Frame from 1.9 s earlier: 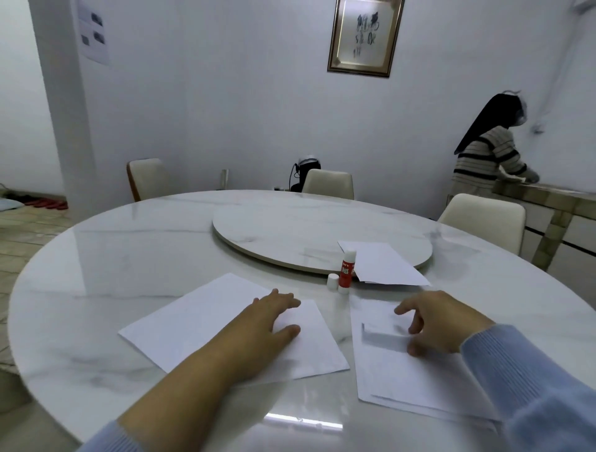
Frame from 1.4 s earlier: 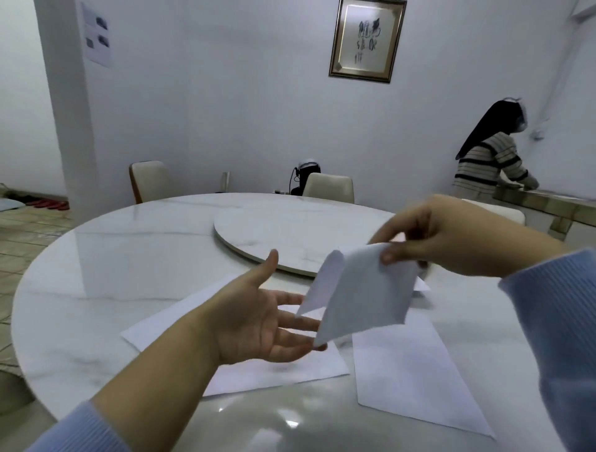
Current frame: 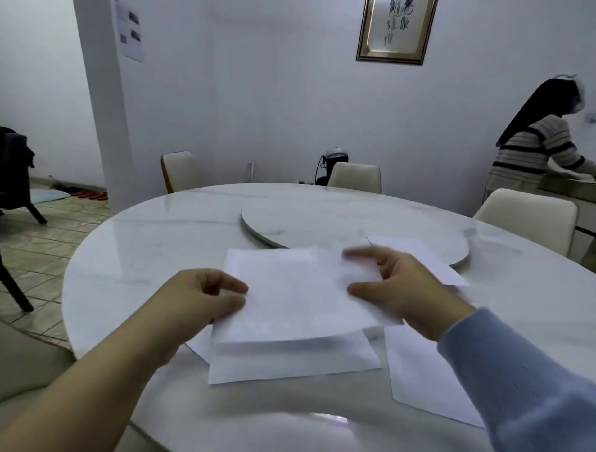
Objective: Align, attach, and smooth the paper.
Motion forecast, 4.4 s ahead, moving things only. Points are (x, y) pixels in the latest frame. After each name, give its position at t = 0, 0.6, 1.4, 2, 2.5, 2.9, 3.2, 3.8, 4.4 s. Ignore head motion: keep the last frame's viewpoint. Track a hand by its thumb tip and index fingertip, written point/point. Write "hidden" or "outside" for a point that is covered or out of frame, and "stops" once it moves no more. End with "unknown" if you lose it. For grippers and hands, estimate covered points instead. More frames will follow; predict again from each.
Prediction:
white paper sheet: (303, 293) (293, 327) (290, 330) (290, 340) (293, 340) (283, 340) (289, 338) (404, 203) (414, 258)
white paper sheet: (293, 357) (293, 357) hidden hidden hidden hidden (294, 339) (403, 208) (414, 256)
white paper sheet: (201, 343) (201, 343) (201, 343) (201, 343) (201, 343) (201, 343) (201, 343) (234, 303) (282, 305)
left hand: (244, 296)/(251, 290) (241, 331)/(238, 326) (239, 342)/(238, 333) (241, 339)/(244, 322) (284, 323)/(269, 287) (270, 324)/(239, 287) (272, 324)/(232, 286) (215, 369)/(226, 319) (276, 324)/(279, 290)
right hand: (346, 289)/(338, 251) (335, 326)/(329, 311) (333, 331)/(328, 317) (337, 338)/(335, 309) (307, 320)/(322, 290) (306, 317)/(331, 289) (314, 317)/(335, 281) (444, 224)/(446, 211) (428, 275)/(430, 265)

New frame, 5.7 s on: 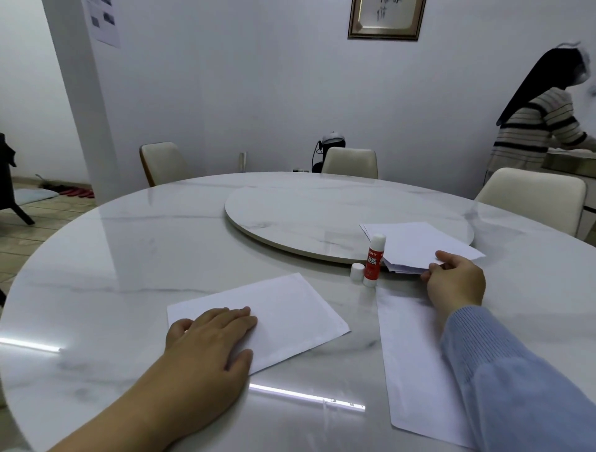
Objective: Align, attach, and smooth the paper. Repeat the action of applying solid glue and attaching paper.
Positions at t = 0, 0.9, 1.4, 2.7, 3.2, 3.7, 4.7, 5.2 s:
white paper sheet: (419, 244) (410, 244) (394, 253) stops
white paper sheet: (259, 322) (261, 321) (264, 322) (253, 328) (274, 341) (278, 362) (275, 363) (265, 364)
red and white glue stick: (373, 261) (373, 261) (373, 261) (328, 279) (372, 248) (335, 266) (350, 328) (367, 256)
left hand: (243, 352)/(266, 300) (244, 350)/(266, 300) (250, 334)/(271, 299) (305, 310)/(300, 280) (304, 330)/(332, 308) (289, 317)/(287, 297) (299, 315)/(280, 283) (301, 318)/(279, 297)
right hand: (436, 268)/(435, 254) (433, 264)/(431, 252) (379, 244)/(390, 239) (323, 286)/(326, 282) (364, 253)/(366, 238) (332, 252)/(332, 259) (349, 321)/(338, 334) (374, 246)/(364, 249)

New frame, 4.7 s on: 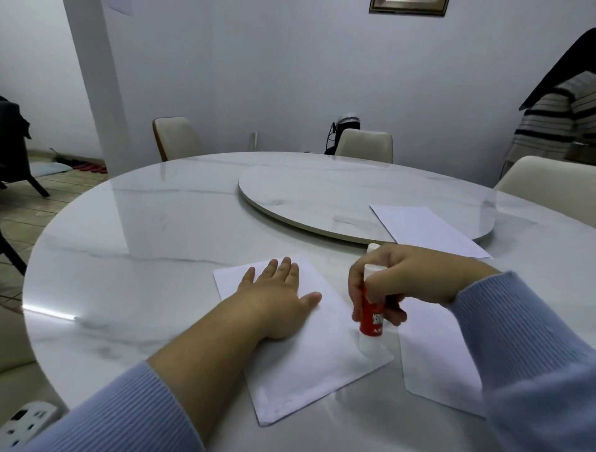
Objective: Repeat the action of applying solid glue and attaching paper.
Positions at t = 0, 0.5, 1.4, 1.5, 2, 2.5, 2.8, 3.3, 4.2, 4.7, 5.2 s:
white paper sheet: (293, 334) (282, 335) (277, 316) (277, 316) (293, 317) (303, 333) (303, 333) (291, 326) (309, 326) (319, 323) (380, 399)
white paper sheet: (442, 349) (442, 349) (442, 349) (442, 349) (442, 349) (442, 349) (442, 349) (442, 349) (442, 349) (486, 350) hidden
red and white glue stick: (372, 303) (390, 234) (370, 283) (379, 295) (402, 233) (325, 254) (341, 262) (386, 262) (368, 241) stops
left hand: (315, 291)/(296, 259) (317, 293)/(295, 273) (329, 300)/(311, 262) (329, 300)/(311, 262) (317, 298)/(343, 282) (326, 306)/(311, 265) (325, 304)/(308, 266) (308, 293)/(277, 261) (319, 301)/(289, 269) (301, 284)/(290, 279) (339, 240)/(361, 231)
right hand: (370, 297)/(359, 309) (397, 225)/(387, 226) (363, 270)/(357, 278) (368, 282)/(363, 290) (412, 223)/(401, 224) (317, 253)/(311, 246) (335, 257)/(329, 257) (396, 269)/(382, 262) (354, 259)/(367, 234) (469, 346)/(446, 275) (588, 270)/(526, 206)

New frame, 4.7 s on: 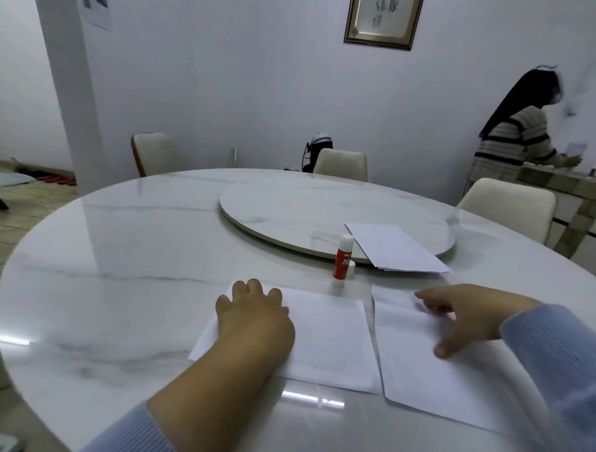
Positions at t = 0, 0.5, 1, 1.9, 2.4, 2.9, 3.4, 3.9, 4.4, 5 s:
white paper sheet: (298, 336) (353, 405) (353, 405) (353, 405) (353, 405) (353, 405) hidden hidden hidden hidden
white paper sheet: (438, 352) (461, 251) (369, 241) (287, 335) (287, 335) (284, 337) (286, 340) (287, 340) (288, 342) (299, 345)
left hand: (281, 300)/(270, 295) (314, 260)/(333, 252) (296, 278)/(315, 245) (229, 316)/(226, 314) (216, 316)/(228, 315) (218, 316)/(228, 314) (220, 321)/(229, 316) (218, 319)/(231, 314) (267, 312)/(268, 278) (266, 317)/(265, 279)
right hand: (431, 352)/(412, 288) (501, 284)/(463, 232) (400, 259)/(396, 205) (330, 342)/(334, 328) (331, 343)/(334, 331) (332, 343)/(335, 331) (336, 350)/(342, 343) (336, 350)/(341, 339) (315, 317)/(325, 280) (353, 310)/(380, 301)

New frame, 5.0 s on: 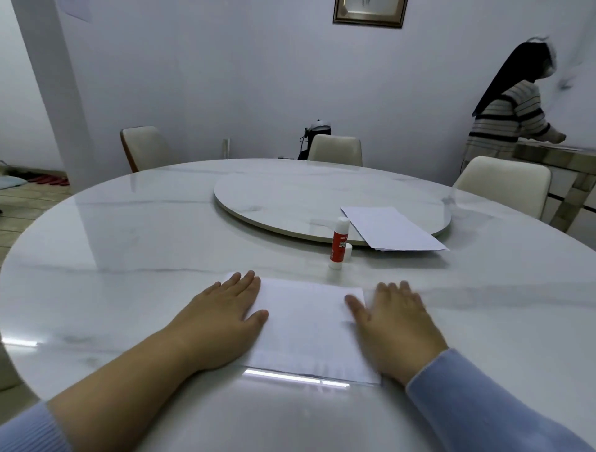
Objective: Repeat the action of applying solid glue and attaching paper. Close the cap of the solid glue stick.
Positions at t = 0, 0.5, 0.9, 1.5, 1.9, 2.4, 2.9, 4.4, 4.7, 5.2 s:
white paper sheet: (390, 229) (383, 228) (362, 224) (290, 212) (295, 305) (298, 323) (303, 311) stops
stack of white paper: (390, 231) (383, 229) (362, 226) (290, 214) (295, 307) (298, 324) (303, 313) stops
red and white glue stick: (339, 243) (339, 243) (339, 243) (339, 243) (339, 243) (339, 243) (339, 243) (306, 215) (307, 217) (307, 226)
left hand: (266, 302)/(263, 265) (225, 261)/(230, 236) (199, 260)/(209, 241) (180, 224)/(231, 230) (225, 279)/(229, 259) (228, 285)/(231, 266) (231, 286)/(223, 263) (305, 209)/(316, 204) (306, 212)/(318, 208) (307, 218)/(318, 213)
right hand: (350, 290)/(377, 281) (394, 235)/(417, 228) unknown

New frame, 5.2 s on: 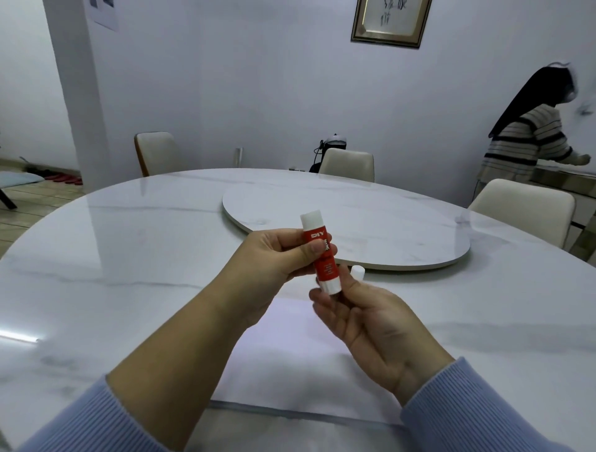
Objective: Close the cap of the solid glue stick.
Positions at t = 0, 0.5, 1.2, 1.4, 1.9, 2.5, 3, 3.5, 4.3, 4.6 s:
red and white glue stick: (321, 253) (322, 254) (314, 262) (320, 266) (337, 277) (334, 274) (333, 271) (335, 272) stops
small white glue stick cap: (358, 273) (358, 273) (358, 273) (355, 263) (347, 227) (342, 237) stops
left hand: (321, 243)/(333, 237) (322, 245)/(335, 240) (315, 248)/(333, 249) (326, 254)/(339, 253) (340, 263)/(356, 264) (336, 259)/(354, 263) (335, 256)/(353, 262) (336, 259)/(355, 264) (337, 259)/(359, 267) (337, 260)/(359, 268)
right hand: (339, 265)/(315, 277) (346, 255)/(315, 279) (355, 279)/(343, 260) (360, 275)/(347, 273) (338, 226)/(341, 210) (348, 229)/(338, 220) (356, 217)/(336, 218) (351, 217)/(333, 217) (357, 228)/(340, 213) (352, 228)/(339, 200)

